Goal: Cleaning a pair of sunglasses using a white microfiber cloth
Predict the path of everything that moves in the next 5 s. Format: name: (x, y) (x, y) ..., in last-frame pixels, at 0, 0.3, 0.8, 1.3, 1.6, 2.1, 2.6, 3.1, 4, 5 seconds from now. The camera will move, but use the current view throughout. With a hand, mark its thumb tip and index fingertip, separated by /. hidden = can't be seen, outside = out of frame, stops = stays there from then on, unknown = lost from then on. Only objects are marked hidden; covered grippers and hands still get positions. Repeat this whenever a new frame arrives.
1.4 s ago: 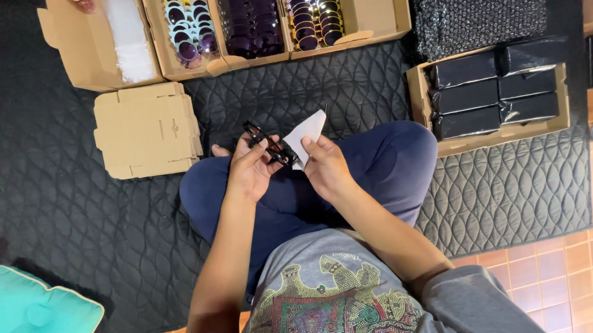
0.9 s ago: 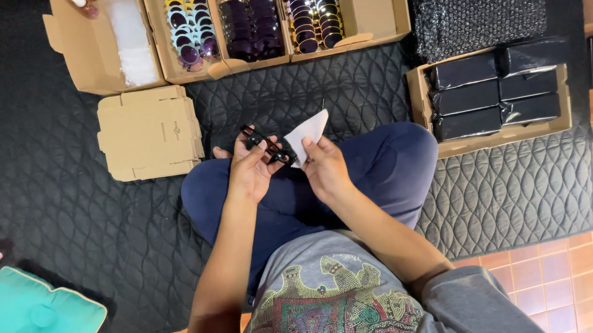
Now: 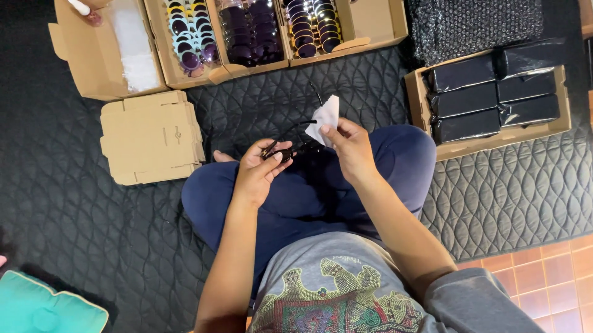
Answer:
white microfiber cloth: (324, 119) (322, 120) (318, 126) (322, 121) (315, 133) (312, 136) (311, 135) (313, 133) (316, 126) (316, 127)
left hand: (280, 155)/(278, 143) (282, 155)/(270, 155) (292, 165)/(278, 166) (292, 161)/(278, 165) (294, 163)/(281, 166) (294, 162)/(280, 167) (294, 160)/(279, 165) (295, 159)/(280, 164) (298, 163)/(284, 167) (296, 163)/(285, 166)
right hand: (317, 126)/(318, 121) (321, 122)/(320, 122) (314, 126)/(315, 130) (323, 122)/(320, 129) (310, 131)/(309, 135) (305, 133)/(304, 135) (305, 133)/(302, 134) (318, 127)/(309, 131) (314, 126)/(314, 125) (314, 127)/(315, 126)

